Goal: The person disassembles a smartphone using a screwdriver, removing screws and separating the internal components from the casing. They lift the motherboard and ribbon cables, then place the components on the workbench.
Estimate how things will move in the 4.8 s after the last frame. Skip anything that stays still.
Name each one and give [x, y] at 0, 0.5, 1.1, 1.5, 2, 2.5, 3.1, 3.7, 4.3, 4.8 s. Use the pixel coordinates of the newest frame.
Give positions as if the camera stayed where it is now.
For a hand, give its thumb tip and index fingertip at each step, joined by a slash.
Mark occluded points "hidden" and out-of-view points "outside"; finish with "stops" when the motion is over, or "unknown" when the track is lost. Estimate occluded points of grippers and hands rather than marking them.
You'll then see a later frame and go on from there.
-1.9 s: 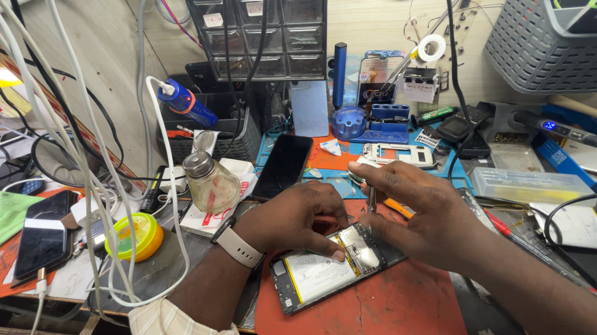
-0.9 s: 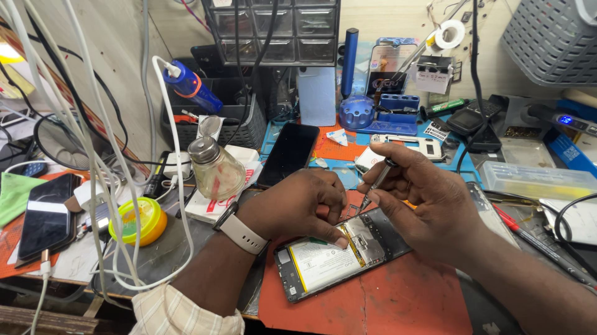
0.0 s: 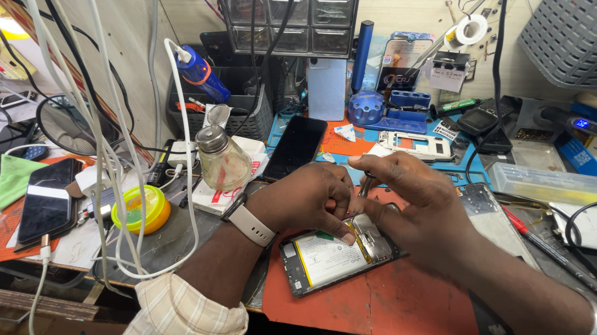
metal precision screwdriver: [365, 189] [359, 189] [357, 195] [360, 190] [362, 189] [396, 169] [412, 155] [409, 210] [405, 220] [406, 221]
left hand: [348, 248]/[331, 223] [350, 247]/[332, 221] [345, 246]/[332, 222] [346, 247]/[332, 221] [343, 245]/[330, 219] [348, 248]/[334, 215] [367, 274]/[387, 216] [354, 256]/[371, 216] stops
right hand: [367, 205]/[354, 162] [357, 211]/[349, 162] [361, 197]/[346, 169] [359, 209]/[348, 162] [351, 213]/[347, 149] [388, 186]/[384, 130] [401, 162]/[410, 116] [409, 226]/[396, 173] [410, 233]/[386, 188] [414, 236]/[386, 180]

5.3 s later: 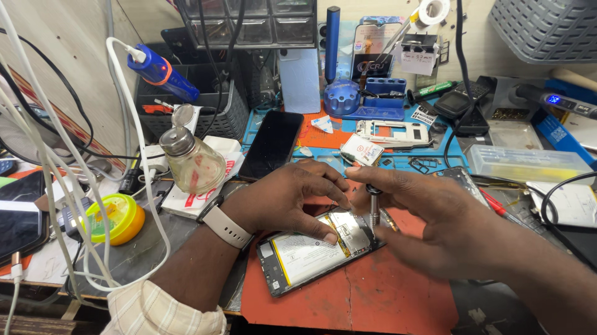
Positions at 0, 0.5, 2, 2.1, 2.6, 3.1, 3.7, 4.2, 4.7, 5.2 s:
metal precision screwdriver: [375, 210] [387, 184] [361, 193] [361, 193] [357, 192] [358, 190] [359, 186] [362, 207] [356, 217] [358, 224]
right hand: [380, 233]/[355, 171] [389, 211]/[375, 144] [362, 200]/[350, 157] [365, 198]/[348, 156] [357, 200]/[342, 167] [359, 202]/[340, 155] [361, 210]/[351, 144] [371, 224]/[350, 162] [362, 234]/[336, 180] [356, 238]/[339, 199]

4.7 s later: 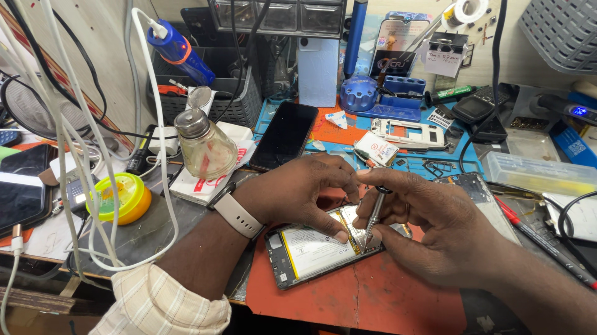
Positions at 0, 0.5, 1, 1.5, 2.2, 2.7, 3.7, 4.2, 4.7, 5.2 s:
metal precision screwdriver: [375, 214] [376, 221] [370, 226] [370, 224] [373, 218] [376, 208] [421, 158] [397, 164] [391, 177] [385, 182]
left hand: [339, 248]/[353, 203] [339, 247]/[353, 199] [339, 244]/[352, 199] [339, 244]/[356, 196] [345, 222]/[351, 199] [348, 222]/[347, 203] [350, 226]/[348, 195] [339, 234]/[338, 207] stops
right hand: [379, 232]/[359, 175] [372, 235]/[359, 195] [368, 248]/[352, 203] [368, 246]/[352, 190] [376, 242]/[362, 179] [379, 232]/[365, 162] [412, 173]/[434, 112] [390, 182]/[400, 128] [391, 192]/[392, 138] [378, 199]/[377, 148]

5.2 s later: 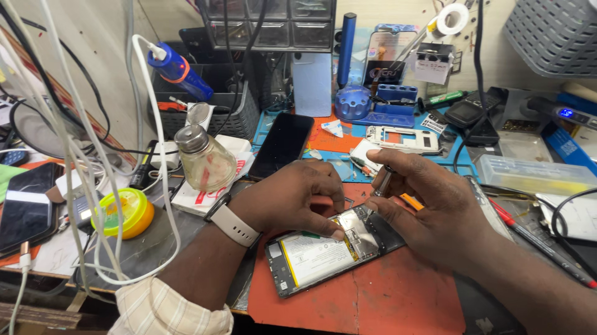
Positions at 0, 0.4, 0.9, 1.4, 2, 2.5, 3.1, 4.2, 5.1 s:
metal precision screwdriver: [381, 189] [385, 187] [393, 179] [398, 172] [392, 176] [380, 195] [380, 198] [381, 199] [391, 199]
opened smartphone with exposed battery: [335, 249] [336, 248] [335, 247] [336, 247] [338, 248] [339, 248] [342, 249] [345, 249] [353, 256]
left hand: [337, 242]/[335, 215] [337, 243]/[335, 216] [335, 243]/[338, 217] [343, 230]/[344, 215] [346, 223]/[348, 212] [345, 229]/[338, 214] [346, 230]/[327, 209] [350, 233]/[330, 213] [361, 232]/[350, 214]
right hand: [374, 206]/[372, 156] [379, 204]/[377, 150] [387, 200]/[398, 132] [395, 192]/[400, 134] [391, 187]/[387, 143] [379, 206]/[375, 161] [380, 207]/[373, 163] [381, 207]/[372, 162] [389, 211]/[381, 170]

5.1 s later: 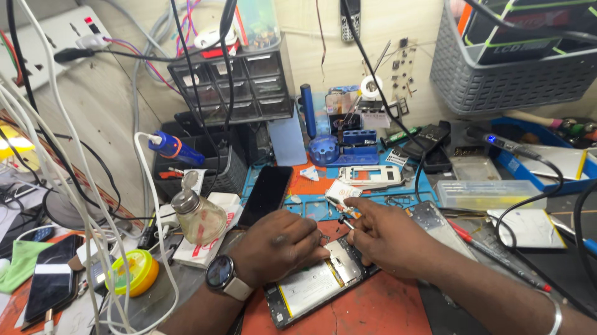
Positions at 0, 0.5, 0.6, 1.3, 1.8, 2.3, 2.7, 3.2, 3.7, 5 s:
metal precision screwdriver: [350, 225] [349, 224] [348, 225] [352, 233] [350, 229] [348, 224] [346, 205] [355, 212] [345, 224] [343, 237]
opened smartphone with exposed battery: [320, 281] [319, 281] [318, 282] [320, 277] [321, 278] [320, 269] [314, 270] [316, 271] [312, 270] [310, 269]
left hand: [324, 258]/[313, 244] [322, 260]/[312, 249] [322, 260]/[310, 251] [316, 257]/[313, 252] [325, 257]/[315, 251] [343, 284]/[315, 242] [329, 299]/[311, 245] [333, 299]/[310, 249] [336, 290]/[306, 249] [329, 273]/[304, 244]
right hand: [347, 237]/[340, 201] [346, 235]/[339, 199] [347, 235]/[339, 201] [323, 272]/[333, 196] [329, 267]/[334, 201] [325, 261]/[333, 195] [344, 213]/[344, 198] [352, 203]/[359, 177] [343, 215]/[343, 184] [338, 228]/[335, 202]

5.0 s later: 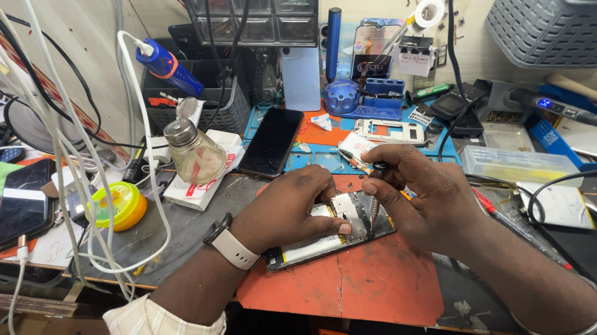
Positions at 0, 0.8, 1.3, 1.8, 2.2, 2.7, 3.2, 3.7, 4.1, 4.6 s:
metal precision screwdriver: [375, 200] [369, 207] [366, 211] [368, 213] [368, 211] [364, 214] [371, 208] stops
left hand: [351, 237]/[324, 203] [346, 233]/[323, 204] [346, 232]/[325, 200] [347, 218]/[324, 203] [341, 201]/[322, 199] [340, 199]/[324, 197] [338, 232]/[326, 200] [341, 230]/[354, 200] [339, 232]/[354, 205] [339, 230]/[352, 206]
right hand: [370, 190]/[371, 160] [363, 197]/[359, 166] [365, 224]/[346, 189] [372, 223]/[353, 196] [369, 223]/[347, 194] [373, 239]/[353, 202] [373, 215]/[349, 188] [366, 224]/[352, 198] [371, 221]/[353, 198] [372, 223]/[347, 190]

